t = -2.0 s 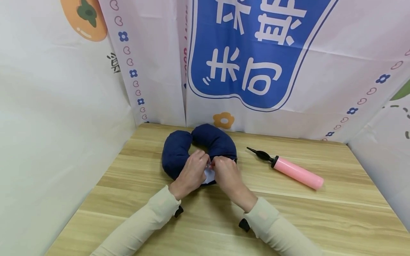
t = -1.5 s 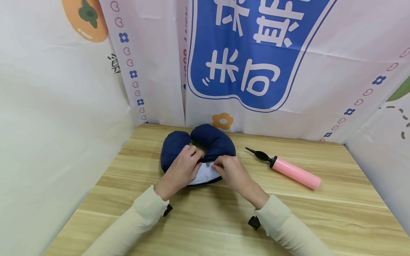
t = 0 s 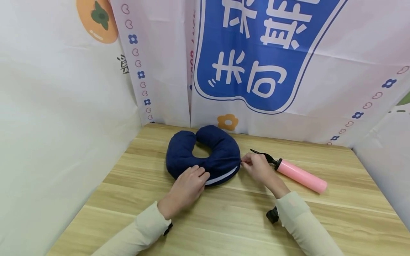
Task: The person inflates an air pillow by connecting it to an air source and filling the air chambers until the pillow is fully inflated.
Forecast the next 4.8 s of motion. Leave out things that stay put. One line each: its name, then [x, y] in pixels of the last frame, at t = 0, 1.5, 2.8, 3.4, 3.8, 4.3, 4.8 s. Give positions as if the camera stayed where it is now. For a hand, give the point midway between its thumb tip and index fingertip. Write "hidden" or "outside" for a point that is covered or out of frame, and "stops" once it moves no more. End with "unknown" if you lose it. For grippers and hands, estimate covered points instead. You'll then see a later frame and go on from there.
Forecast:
navy blue U-shaped neck pillow: [204, 161] [203, 158] [204, 151] [206, 152] [207, 152] [209, 152] [210, 152]
left hand: [199, 179] [211, 187] [205, 176] [197, 176] [199, 177] [196, 174] [200, 176]
right hand: [235, 163] [211, 184] [211, 169] [214, 172] [209, 171] [216, 170] [213, 169]

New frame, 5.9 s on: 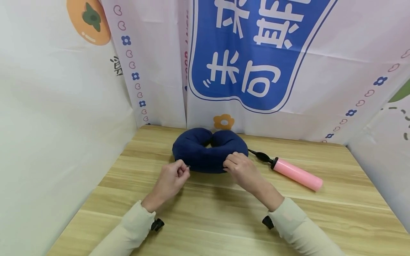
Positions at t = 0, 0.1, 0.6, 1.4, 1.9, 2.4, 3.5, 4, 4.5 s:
navy blue U-shaped neck pillow: [210, 152] [210, 152] [211, 152] [212, 156] [211, 161] [212, 160] [206, 166] [206, 164] [211, 166]
left hand: [183, 173] [181, 172] [187, 175] [177, 176] [170, 164] [173, 149] [161, 151] [168, 171] unknown
right hand: [218, 168] [220, 168] [207, 168] [211, 174] [234, 166] [236, 166] [231, 182] [236, 160] unknown

